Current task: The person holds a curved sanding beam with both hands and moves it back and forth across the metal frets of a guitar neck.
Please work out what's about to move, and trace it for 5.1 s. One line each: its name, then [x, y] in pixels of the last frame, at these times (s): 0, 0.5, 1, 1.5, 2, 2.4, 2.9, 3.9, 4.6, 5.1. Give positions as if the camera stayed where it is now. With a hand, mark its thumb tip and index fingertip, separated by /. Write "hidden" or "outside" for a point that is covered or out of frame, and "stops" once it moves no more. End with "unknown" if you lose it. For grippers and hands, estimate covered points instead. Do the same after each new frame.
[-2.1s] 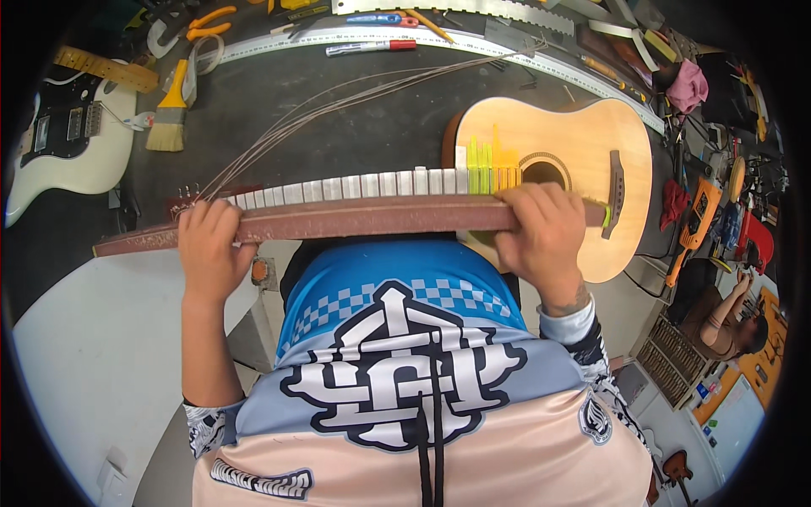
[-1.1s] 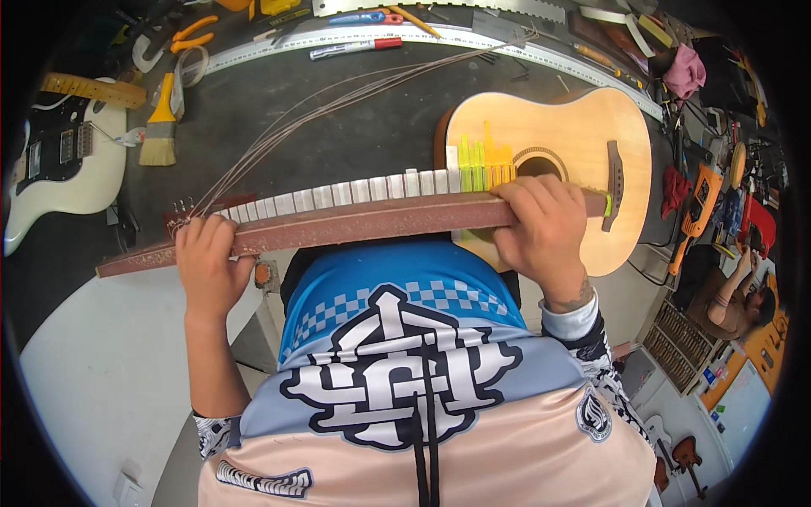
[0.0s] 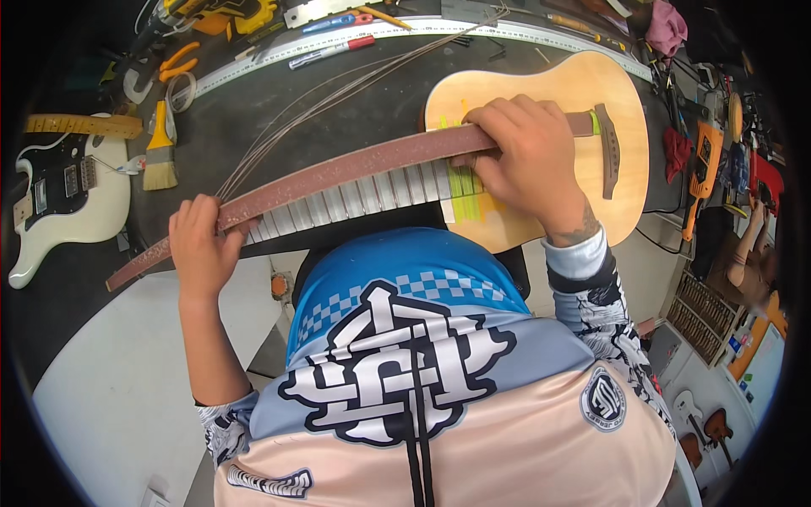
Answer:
long reddish-brown sanding beam: [348, 167] [350, 172] [353, 176] [351, 177] [347, 172] [352, 189] [368, 212] [344, 175] [340, 164] [338, 161]
left hand: [240, 229]/[223, 216] [248, 228]/[225, 220] [245, 229]/[223, 220] [244, 231]/[224, 219] [245, 227]/[223, 217] [248, 234]/[227, 225] [255, 244]/[234, 239] [256, 221]/[227, 220] [254, 219]/[224, 217] [250, 212]/[224, 205]
right hand: [477, 159]/[479, 136] [490, 160]/[483, 139] [487, 164]/[482, 141] [483, 163]/[484, 144] [483, 158]/[479, 135] [491, 169]/[487, 147] [496, 195]/[495, 178] [487, 157]/[492, 131] [475, 147]/[483, 124] [477, 141]/[485, 118]

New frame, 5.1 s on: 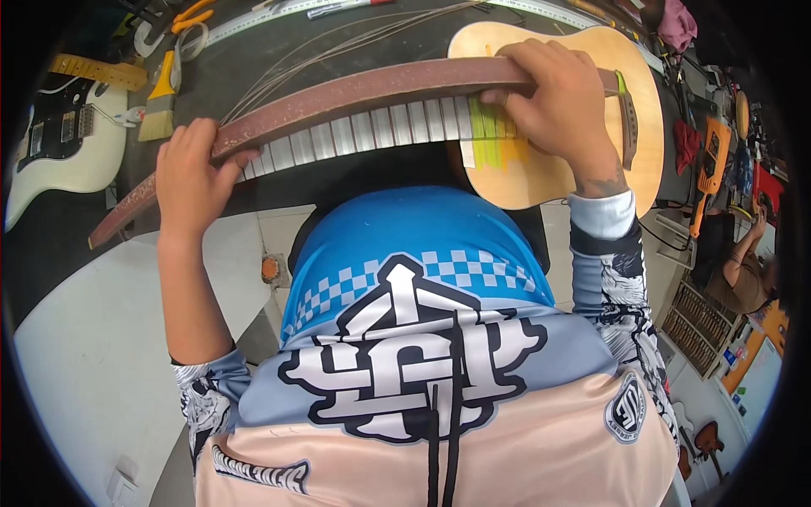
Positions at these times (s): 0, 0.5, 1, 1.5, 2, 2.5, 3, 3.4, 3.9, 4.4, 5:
long reddish-brown sanding beam: [347, 95] [350, 105] [352, 126] [362, 158] [369, 125] [365, 101] [373, 107] [382, 151] [391, 149] [388, 105] [385, 104]
left hand: [244, 155]/[218, 143] [248, 164]/[220, 153] [255, 173]/[225, 161] [253, 193]/[229, 175] [244, 178]/[219, 166] [246, 165]/[218, 151] [247, 174]/[221, 159] [239, 194]/[221, 178] [231, 200]/[221, 180] [241, 176]/[215, 162] [241, 174]/[215, 158]
right hand: [496, 88]/[505, 64] [505, 100]/[509, 73] [520, 120]/[517, 88] [525, 150]/[520, 117] [506, 121]/[511, 94] [502, 99]/[507, 72] [516, 105]/[512, 81] [517, 145]/[513, 117] [546, 144]/[544, 110] [530, 104]/[535, 77] [528, 104]/[534, 77]

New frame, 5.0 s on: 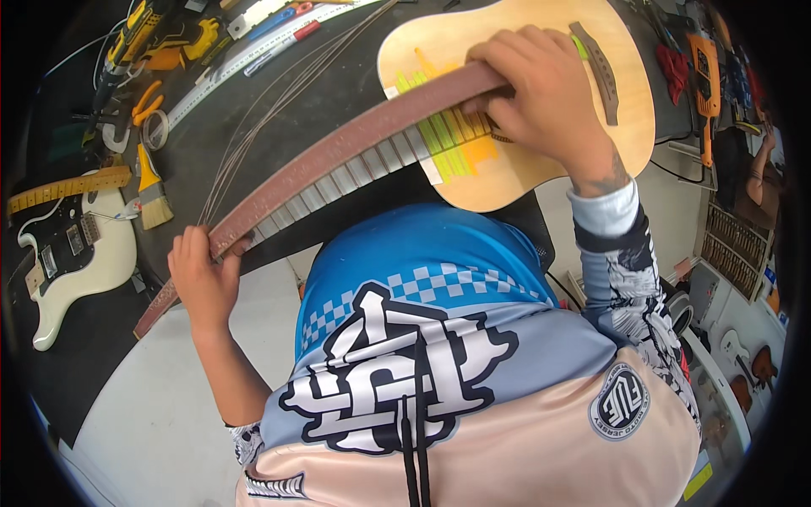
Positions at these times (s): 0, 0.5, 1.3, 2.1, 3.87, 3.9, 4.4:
long reddish-brown sanding beam: [338, 144] [349, 190] [347, 190] [343, 181] [318, 142] stops
left hand: [241, 240]/[212, 236] [241, 263]/[221, 252] [241, 257]/[220, 252] [237, 260]/[218, 248] [237, 232]/[210, 230] stops
right hand: [481, 93]/[475, 64] [511, 132]/[476, 106] [507, 127]/[470, 102] [507, 129]/[470, 97] [452, 94]/[444, 70] stops

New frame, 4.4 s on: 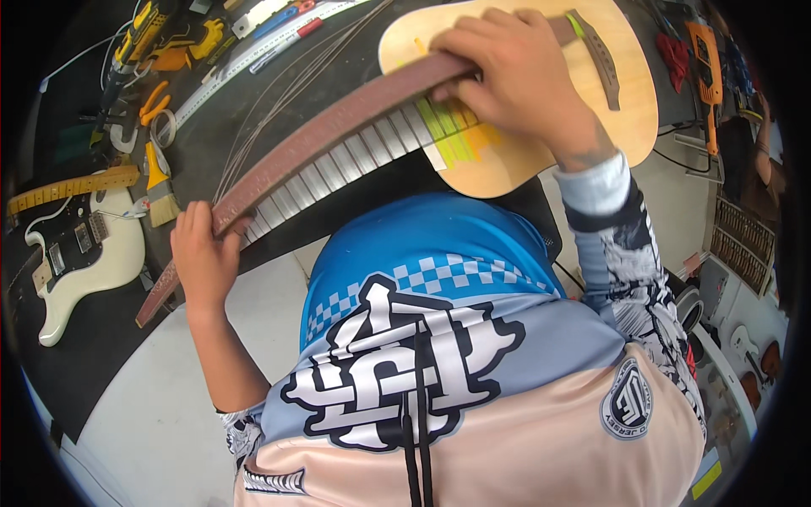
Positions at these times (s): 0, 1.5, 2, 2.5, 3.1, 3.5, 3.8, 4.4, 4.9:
long reddish-brown sanding beam: [321, 131] [351, 181] [327, 138] [322, 128] [325, 132] [350, 185] [320, 126] [321, 126] [327, 138]
left hand: [245, 224]/[216, 223] [248, 253]/[231, 244] [250, 227]/[220, 230] [245, 217]/[216, 217] [250, 218]/[219, 218] [257, 247]/[234, 239] [244, 217]/[217, 214] [248, 214]/[218, 216] [251, 221]/[222, 221]
right hand: [455, 85]/[446, 55] [480, 132]/[475, 108] [457, 92]/[453, 64] [459, 83]/[450, 53] [458, 83]/[454, 54] [487, 134]/[484, 106] [460, 81]/[454, 51] [463, 79]/[454, 51] [466, 85]/[458, 57]

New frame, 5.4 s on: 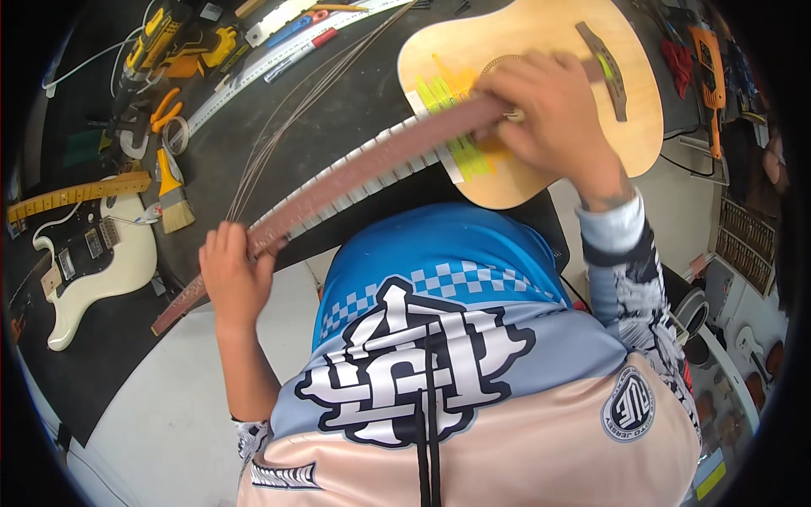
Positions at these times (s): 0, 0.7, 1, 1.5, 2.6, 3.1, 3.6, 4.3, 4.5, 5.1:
long reddish-brown sanding beam: [356, 170] [348, 143] [375, 200] [371, 192] [359, 168] [342, 137] [368, 178] [356, 160] [343, 146] [350, 155]
left hand: [275, 241]/[246, 239] [271, 232]/[242, 231] [278, 260]/[258, 259] [273, 258]/[252, 251] [276, 242]/[248, 246] [270, 224]/[238, 228] [278, 246]/[252, 248] [274, 235]/[246, 239] stops
right hand: [483, 117]/[484, 92] [474, 100]/[473, 73] [503, 153]/[502, 126] [498, 142]/[492, 118] [485, 123]/[486, 98] [476, 98]/[474, 69] [488, 128]/[491, 103] [481, 112]/[482, 86] [468, 102]/[469, 72] [479, 111]/[480, 84]

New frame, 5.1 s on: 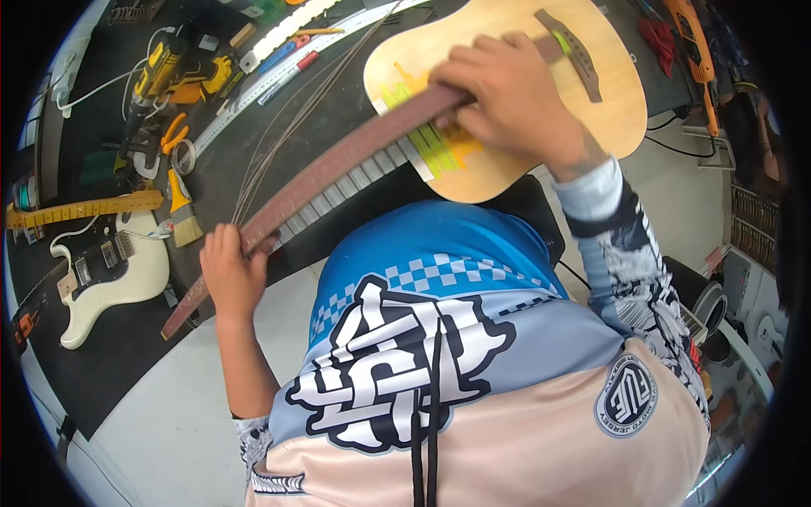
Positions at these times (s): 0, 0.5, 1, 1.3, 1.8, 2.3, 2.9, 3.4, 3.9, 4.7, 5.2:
long reddish-brown sanding beam: [331, 162] [321, 144] [325, 149] [351, 192] [325, 147] [334, 157] [345, 171] [357, 194] [353, 191] [347, 154] [364, 190]
left hand: [269, 240]/[242, 243] [264, 228]/[237, 230] [268, 231]/[240, 234] [276, 254]/[253, 254] [267, 232]/[239, 234] [271, 240]/[245, 240] [276, 247]/[249, 249] [283, 257]/[255, 257] [275, 260]/[254, 258] [269, 246]/[243, 245] [278, 263]/[254, 258]
right hand: [446, 109]/[443, 83] [440, 94]/[434, 67] [439, 91]/[436, 65] [475, 133]/[463, 107] [438, 94]/[432, 68] [447, 104]/[440, 73] [460, 113]/[451, 86] [477, 136]/[468, 109] [476, 132]/[460, 103] [481, 86]/[468, 63] [509, 115]/[487, 90]

